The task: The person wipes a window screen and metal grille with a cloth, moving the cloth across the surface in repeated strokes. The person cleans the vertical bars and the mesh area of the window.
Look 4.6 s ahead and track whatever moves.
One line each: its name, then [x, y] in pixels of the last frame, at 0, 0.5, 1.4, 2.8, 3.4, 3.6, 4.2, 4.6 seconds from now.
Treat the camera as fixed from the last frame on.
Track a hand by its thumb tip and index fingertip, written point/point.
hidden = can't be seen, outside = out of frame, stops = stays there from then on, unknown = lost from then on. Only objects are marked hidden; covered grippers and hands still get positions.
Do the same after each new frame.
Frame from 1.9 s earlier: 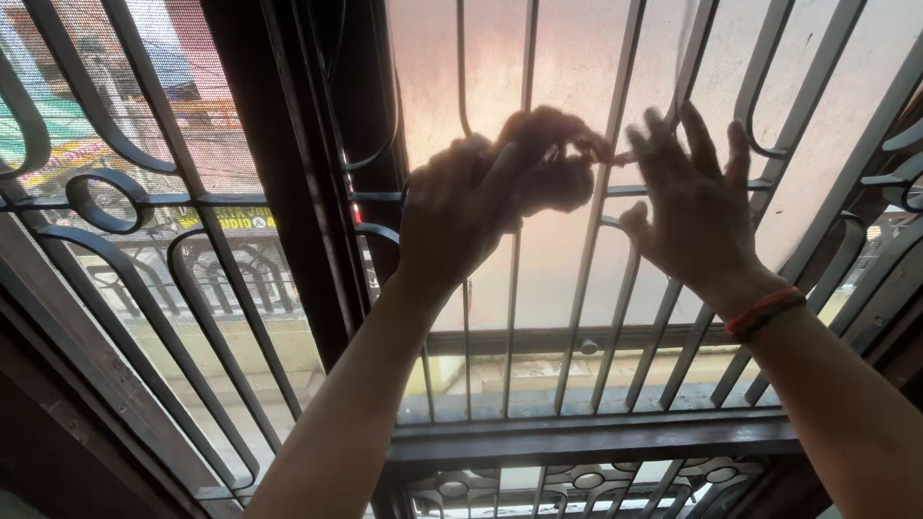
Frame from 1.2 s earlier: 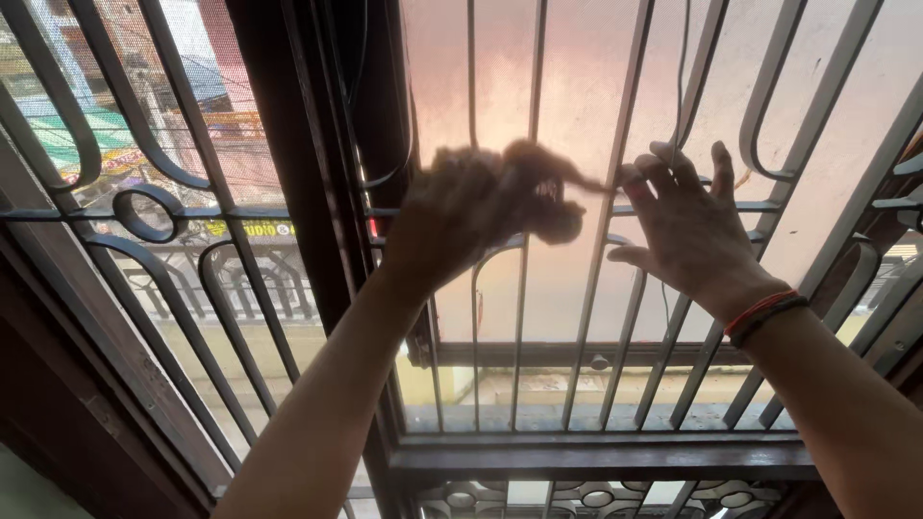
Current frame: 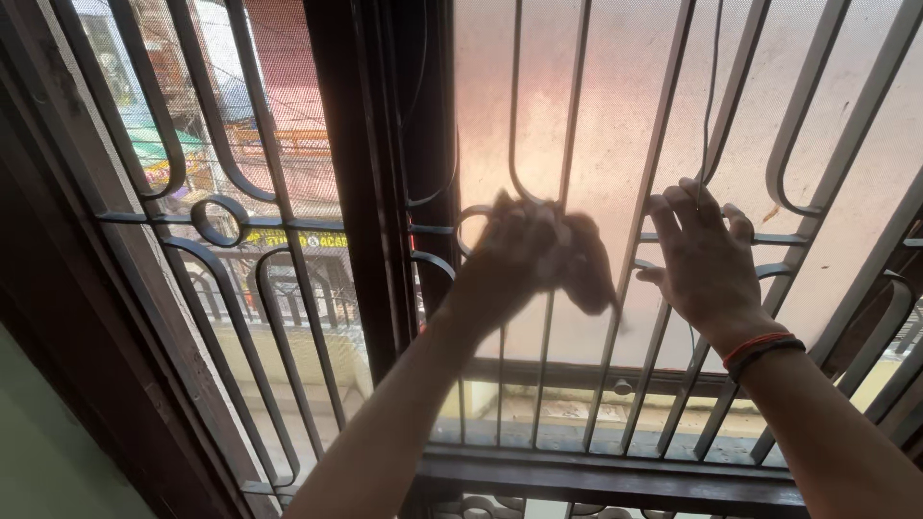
crumpled pink cloth: [562, 252] [560, 263] [553, 265] [550, 213] [562, 231] [571, 248] [555, 207] [559, 175]
left hand: [561, 245]/[558, 222] [555, 253]/[559, 237] [549, 263]/[553, 244] [540, 218]/[546, 192] [562, 241]/[566, 233] [564, 248]/[564, 234] [589, 235]/[579, 214] [592, 180]/[596, 154]

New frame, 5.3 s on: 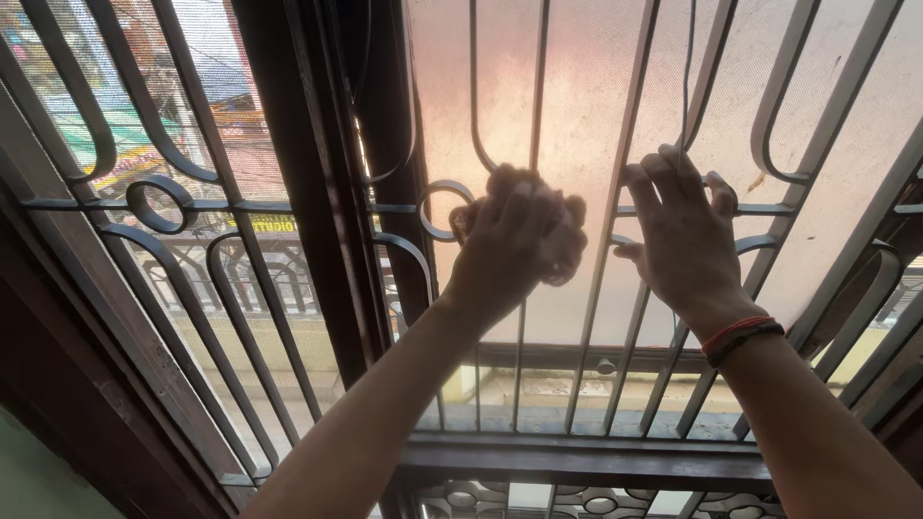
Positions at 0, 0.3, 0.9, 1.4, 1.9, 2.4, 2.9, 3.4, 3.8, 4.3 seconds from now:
crumpled pink cloth: [537, 219] [536, 185] [529, 201] [528, 188] [531, 162] [534, 129] [532, 143] [541, 161] [516, 222] [505, 235]
left hand: [556, 223]/[552, 214] [571, 209]/[557, 186] [561, 194]/[542, 206] [556, 177]/[535, 181] [561, 171]/[542, 169] [568, 134]/[551, 140] [567, 159]/[542, 170] [563, 160]/[543, 162] [549, 226]/[540, 223] [555, 237]/[533, 240]

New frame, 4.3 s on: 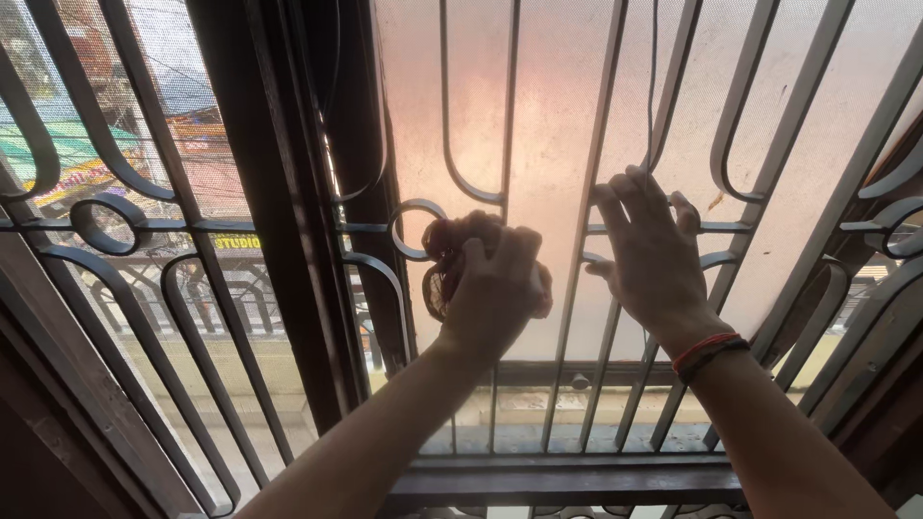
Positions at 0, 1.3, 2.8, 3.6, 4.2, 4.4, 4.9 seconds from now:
crumpled pink cloth: [479, 257] [500, 251] [579, 251] [589, 226] [588, 252] [605, 161] [599, 194]
left hand: [528, 258]/[507, 261] [511, 267]/[510, 245] [591, 245]/[573, 220] [605, 222]/[591, 211] [597, 242]/[585, 239] [624, 154]/[604, 177] [620, 173]/[593, 192]
right hand: [586, 266]/[595, 190] [589, 271]/[598, 194] [688, 244]/[729, 182] [698, 227]/[734, 177] [695, 227]/[725, 176] [701, 225]/[732, 175] [694, 225]/[724, 174]

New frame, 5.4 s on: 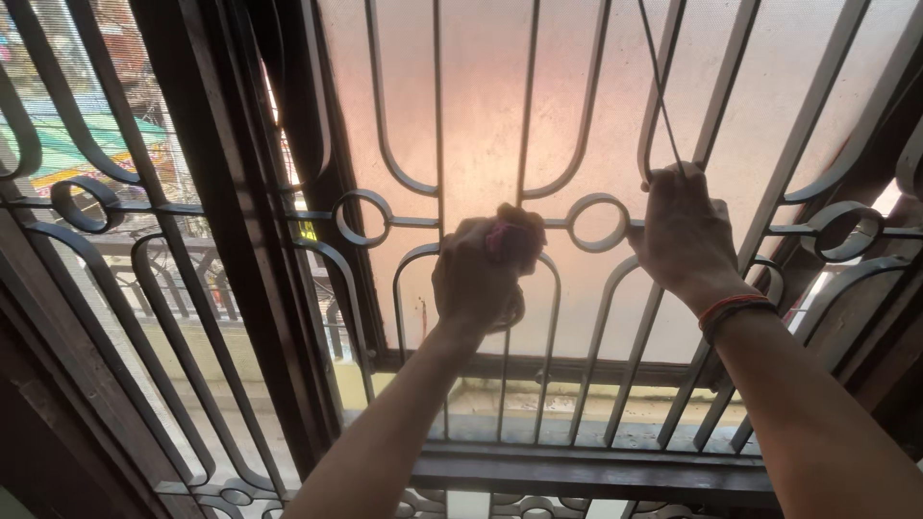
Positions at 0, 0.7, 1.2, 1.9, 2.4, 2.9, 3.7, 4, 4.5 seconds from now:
crumpled pink cloth: [512, 242] [518, 213] [519, 239] [516, 264] [518, 222] [519, 162] [512, 262] [516, 186] [515, 189]
left hand: [527, 221]/[509, 237] [519, 200]/[513, 204] [526, 229]/[513, 235] [525, 258]/[518, 234] [531, 212]/[521, 209] [523, 152]/[509, 157] [526, 251]/[508, 248] [527, 177]/[511, 186] [524, 174]/[509, 192]

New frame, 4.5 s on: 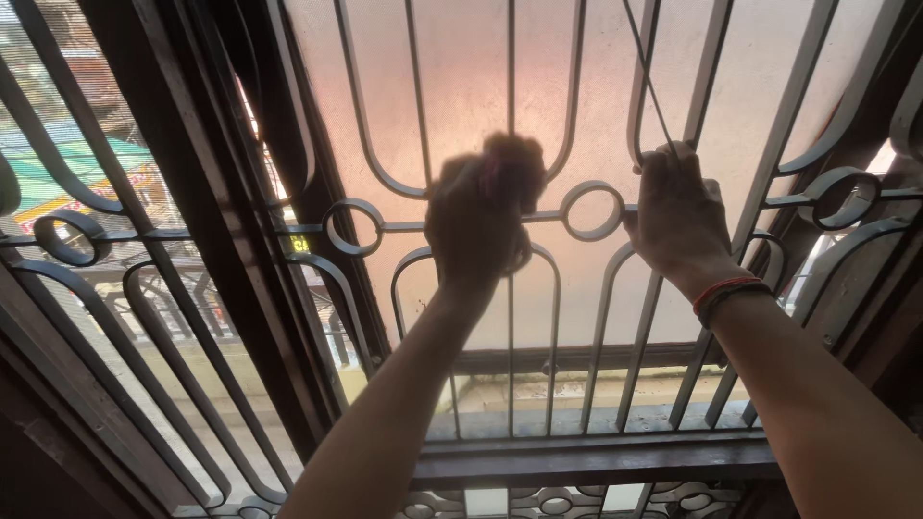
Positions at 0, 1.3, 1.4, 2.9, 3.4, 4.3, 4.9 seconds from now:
crumpled pink cloth: [508, 173] [507, 188] [509, 161] [541, 226] [537, 234] [527, 255] [579, 210]
left hand: [515, 156]/[501, 176] [518, 174]/[508, 176] [518, 151]/[505, 154] [567, 238]/[542, 230] [580, 261]/[537, 239] [564, 255]/[526, 235] [596, 219]/[560, 212]

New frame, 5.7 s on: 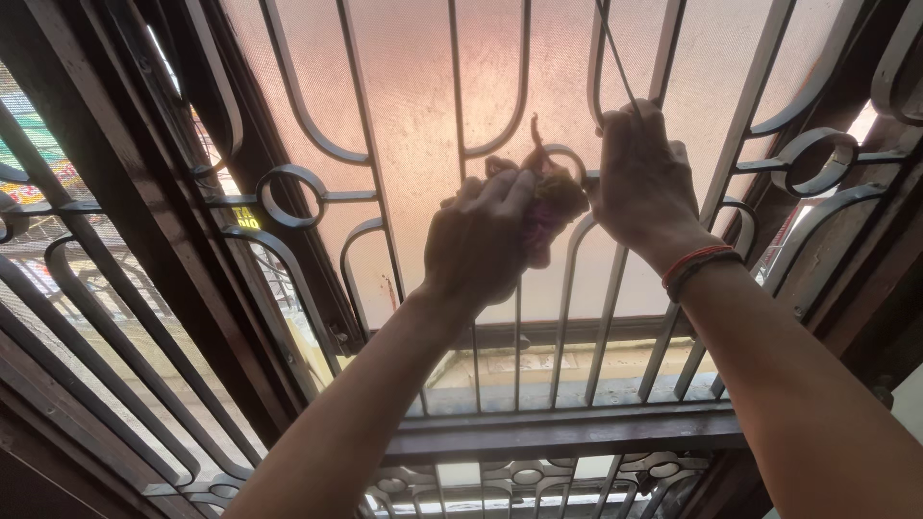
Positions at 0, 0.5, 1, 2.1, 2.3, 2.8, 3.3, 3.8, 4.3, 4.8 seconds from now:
crumpled pink cloth: [539, 205] [592, 136] [547, 157] [546, 152] [539, 150] [539, 163] [543, 157] [550, 175] [558, 193] [547, 199]
left hand: [540, 230]/[528, 168] [600, 145]/[590, 102] [569, 169]/[563, 136] [561, 142]/[538, 142] [538, 142]/[526, 140] [559, 159]/[543, 147] [564, 145]/[544, 153] [580, 215]/[549, 162] [560, 235]/[536, 213] [554, 236]/[523, 207]
right hand: [589, 180]/[607, 128] [584, 173]/[582, 141] [584, 176]/[587, 128] [577, 169]/[583, 120] [577, 164]/[595, 123] [587, 164]/[585, 126] [583, 171]/[589, 125] [580, 190]/[592, 125] [570, 192]/[597, 128] [577, 187]/[594, 132]

